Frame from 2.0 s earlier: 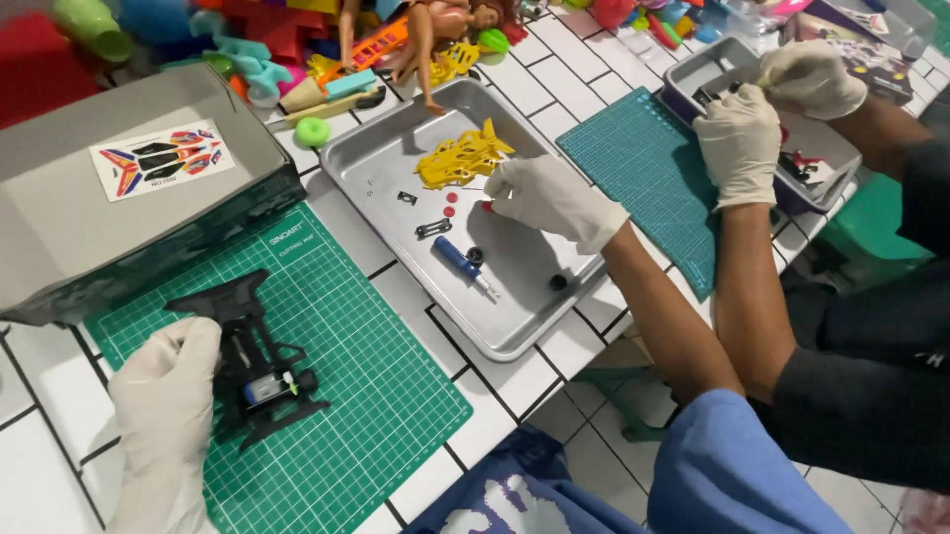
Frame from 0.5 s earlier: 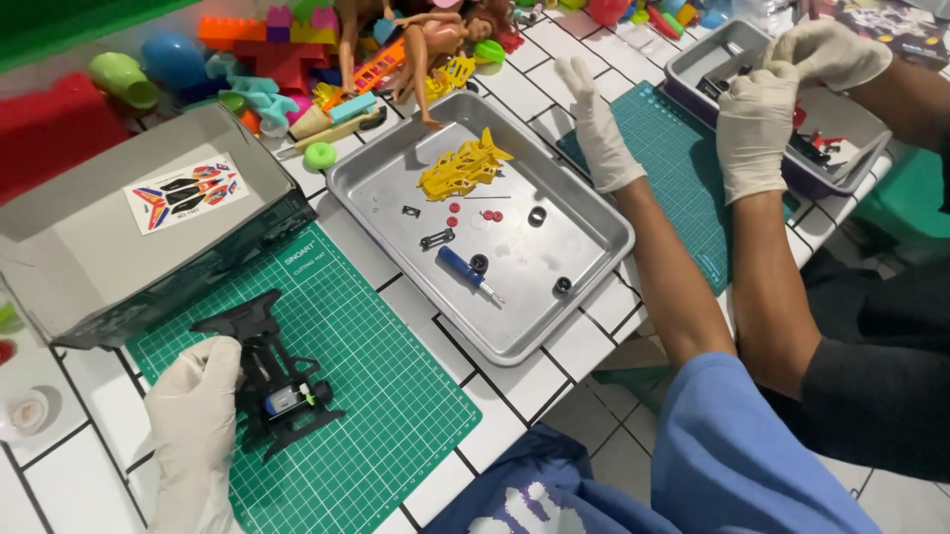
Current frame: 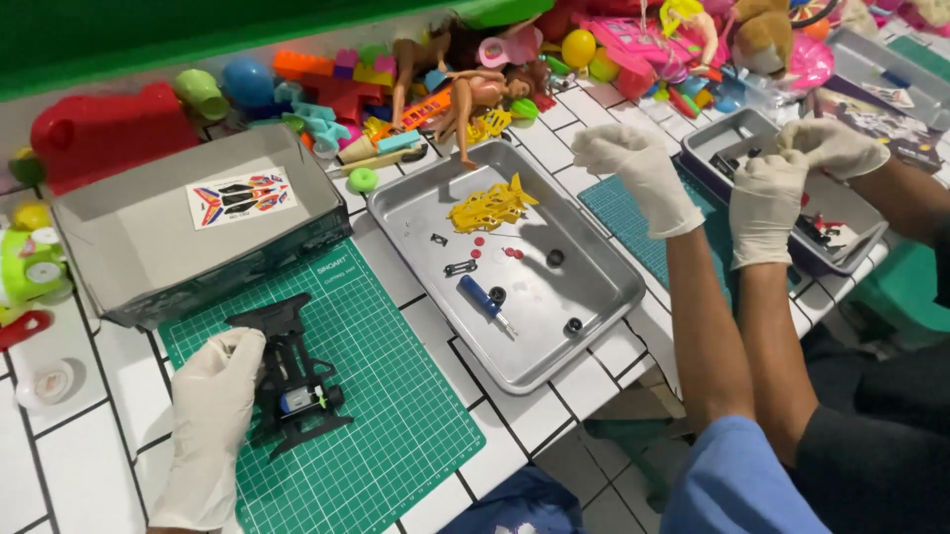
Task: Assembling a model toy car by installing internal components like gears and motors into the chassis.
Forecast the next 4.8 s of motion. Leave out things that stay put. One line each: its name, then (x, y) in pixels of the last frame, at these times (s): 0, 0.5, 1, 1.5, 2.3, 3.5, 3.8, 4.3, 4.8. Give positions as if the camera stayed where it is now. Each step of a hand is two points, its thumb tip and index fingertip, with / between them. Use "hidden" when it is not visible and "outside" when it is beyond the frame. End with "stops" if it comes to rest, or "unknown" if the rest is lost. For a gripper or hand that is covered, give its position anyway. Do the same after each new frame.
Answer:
black toy tire: (555, 258) (555, 258) (555, 258) (555, 258) (538, 248) stops
left hand: (257, 342)/(265, 340) (268, 342)/(271, 338) (272, 341)/(270, 335) (272, 342)/(274, 335) (263, 341)/(267, 342) (263, 345)/(237, 378) (265, 349)/(238, 384) (281, 356)/(279, 357) (268, 356)/(272, 358)
right hand: (585, 141)/(578, 139) (552, 258)/(543, 238) (519, 259)/(512, 246) (523, 238)/(510, 226) (539, 253)/(528, 245) (571, 331)/(569, 314) (547, 266)/(538, 264) (543, 252)/(531, 237) (547, 253)/(528, 236)

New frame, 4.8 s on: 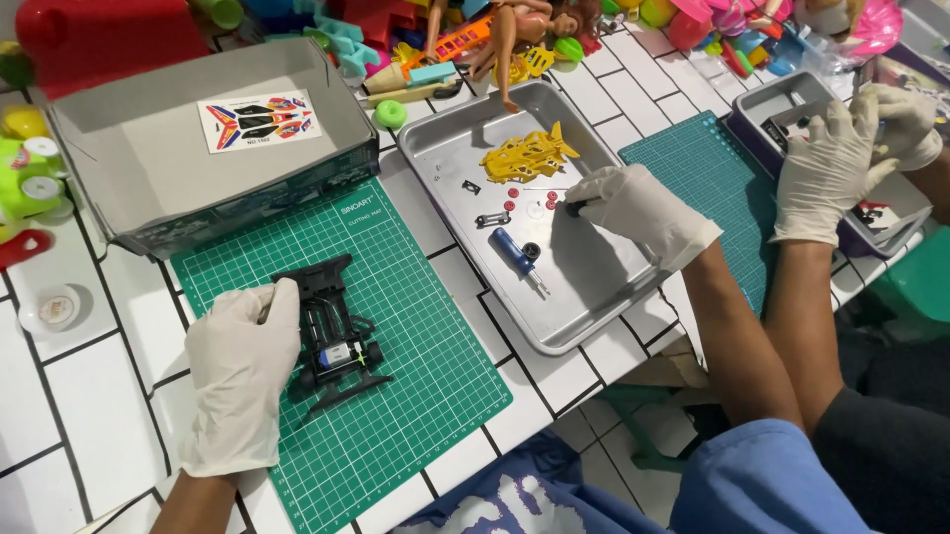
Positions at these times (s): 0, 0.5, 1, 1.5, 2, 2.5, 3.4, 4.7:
black toy tire: (574, 208) (574, 208) (573, 211) (575, 205) (577, 199) (522, 230) (351, 327) hidden
left hand: (287, 298)/(290, 300) (288, 293)/(291, 297) (292, 291)/(292, 296) (290, 292)/(290, 298) (274, 289)/(285, 295) (332, 297)/(331, 290) (354, 319)/(340, 300) (364, 321)/(339, 307)
right hand: (582, 215)/(564, 195) (581, 210)/(569, 194) (581, 214)/(575, 201) (572, 210)/(574, 203) (571, 208)/(567, 191) (494, 241)/(484, 210) (351, 349)/(350, 302) (346, 323)/(340, 297)

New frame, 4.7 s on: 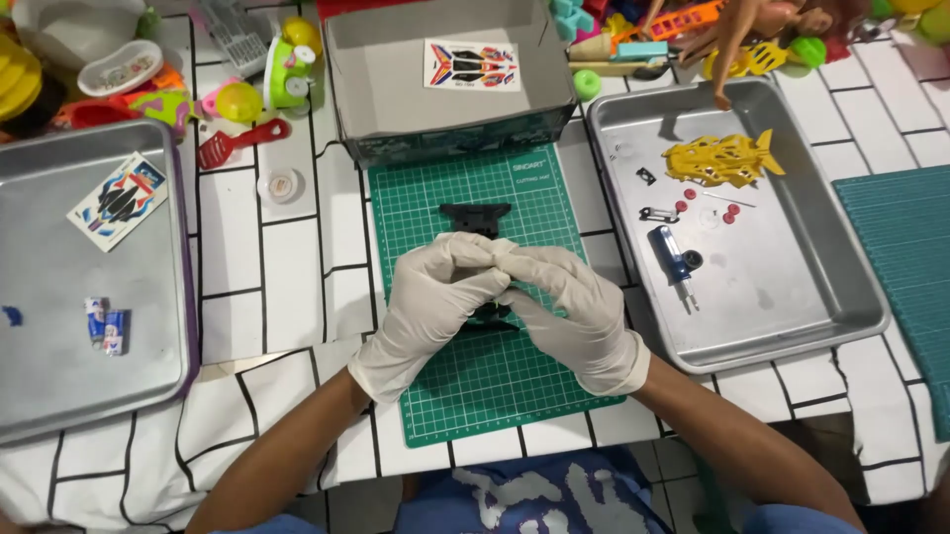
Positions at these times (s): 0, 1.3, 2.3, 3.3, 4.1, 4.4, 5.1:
black toy tire: hidden (510, 272) (536, 258) (496, 290) (546, 303) (570, 309) (724, 265)
left hand: (511, 277)/(493, 257) (526, 280)/(503, 249) (524, 296)/(495, 220) (494, 296)/(487, 281) (496, 299)/(484, 279) (420, 282)/(486, 205) (394, 340)/(402, 185)
right hand: (502, 273)/(508, 247) (517, 276)/(527, 244) (506, 273)/(541, 241) (512, 298)/(520, 275) (516, 298)/(520, 253) (553, 320)/(575, 286) (697, 275)/(684, 259)

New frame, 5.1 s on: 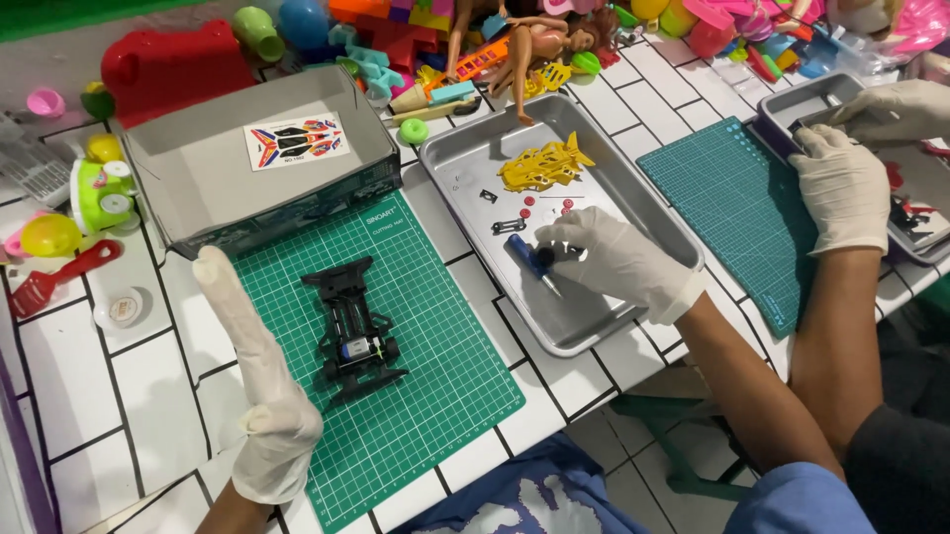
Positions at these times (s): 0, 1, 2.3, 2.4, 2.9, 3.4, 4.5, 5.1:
black toy tire: (570, 249) (600, 224) (597, 237) (597, 237) (595, 232) (426, 281) (367, 281) (384, 289)
black toy wheel: (545, 257) (580, 239) stops
thin metal axle: (561, 197) (561, 197) (603, 223) (606, 224) (581, 247) hidden hidden hidden
left hand: (236, 426)/(209, 273) (299, 289)/(302, 265) (288, 280)/(294, 304) (289, 279)/(293, 291) (285, 274)/(287, 304) (446, 302)/(423, 261) (382, 284)/(378, 263) (382, 287)/(383, 261)
right hand: (552, 264)/(539, 254) (600, 240)/(585, 217) (626, 215)/(612, 230) (635, 221)/(617, 239) (607, 237)/(596, 233) (425, 283)/(441, 267) (417, 290)/(398, 264) (416, 280)/(393, 271)

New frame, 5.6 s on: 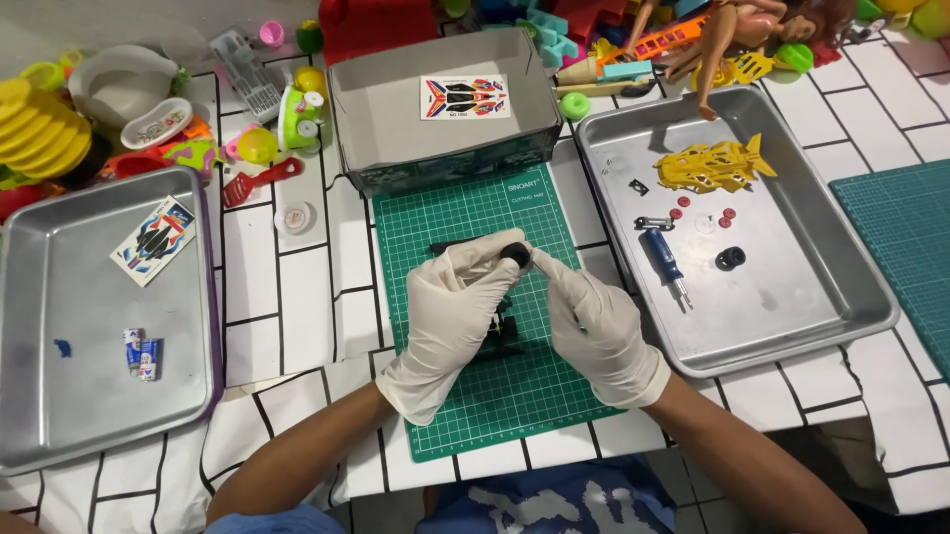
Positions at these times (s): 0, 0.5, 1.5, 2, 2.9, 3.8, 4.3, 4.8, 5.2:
black toy car chassis: (487, 304) (487, 304) (487, 304) (493, 293) (519, 293) (488, 321) (496, 313) (515, 288) (516, 284)
black toy tire: (515, 257) (516, 261) (379, 266) (399, 300) (590, 255) (570, 304) (555, 289) (570, 256) (556, 255)
thin metal axle: hidden hidden (410, 259) (423, 285) hidden (527, 294) (529, 287) (549, 259) (543, 258)
left hand: (522, 262)/(520, 238) (535, 267)/(525, 253) (386, 267)/(369, 249) (426, 296)/(401, 291) (494, 252)/(479, 253) (497, 299)/(493, 266) (497, 301)/(495, 263) (496, 281)/(482, 257) (503, 278)/(486, 255)
right hand: (559, 276)/(545, 258) (566, 285)/(536, 265) (521, 296)/(527, 256) (523, 318)/(502, 286) (562, 258)/(570, 233) (544, 313)/(547, 297) (537, 298)/(534, 279) (556, 258)/(563, 233) (543, 264)/(554, 229)

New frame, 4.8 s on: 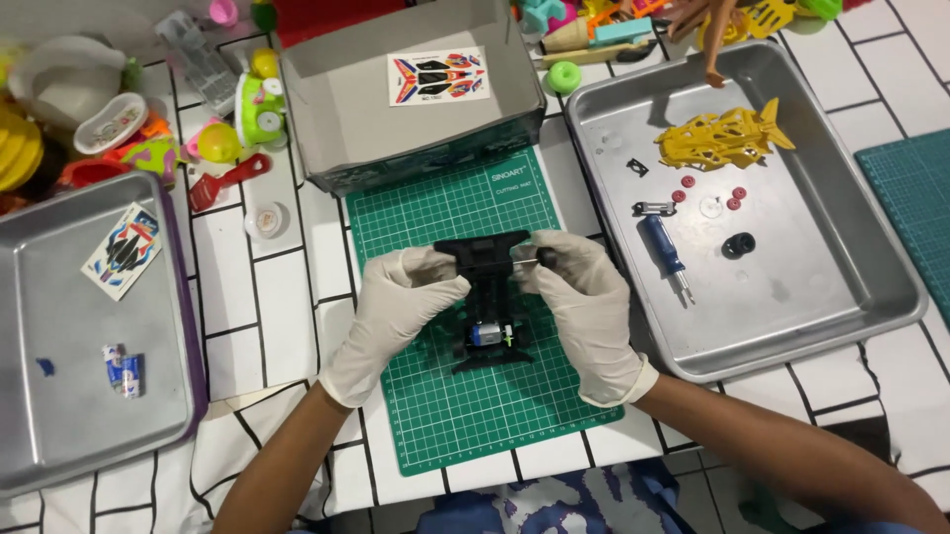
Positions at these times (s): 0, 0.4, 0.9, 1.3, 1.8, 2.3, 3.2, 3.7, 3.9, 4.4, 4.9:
black toy car chassis: (487, 297) (488, 297) (482, 291) (478, 302) (486, 314) (462, 296) (501, 251) (495, 275) (488, 288) (473, 260) (463, 259)
black toy tire: (546, 257) (530, 258) (527, 262) (525, 264) (518, 272) (442, 251) (465, 260) (469, 321) (463, 341) hidden hidden
black toy wheel: (738, 245) (738, 245) (738, 245) (738, 245) (738, 245) (738, 245) (738, 245) (738, 245) (738, 245) (724, 233) (707, 217)
thin metal axle: (524, 261) (515, 262) (510, 262) (506, 268) hidden hidden hidden hidden hidden hidden hidden
left hand: (471, 283)/(456, 256) (476, 282)/(458, 256) (477, 280)/(459, 257) (484, 284)/(464, 266) (490, 316)/(473, 270) (460, 287)/(442, 235) (456, 326)/(469, 244) (480, 316)/(498, 281) (465, 309)/(488, 296) (471, 293)/(469, 264) (464, 299)/(466, 287)
right hand: (531, 260)/(538, 231) (516, 269)/(526, 230) (509, 280)/(521, 260) (517, 275)/(523, 265) (512, 287)/(514, 271) (492, 315)/(523, 235) (487, 315)/(511, 249) (502, 361)/(511, 298) (504, 364)/(498, 314) (660, 263)/(667, 241) (695, 230)/(711, 196)

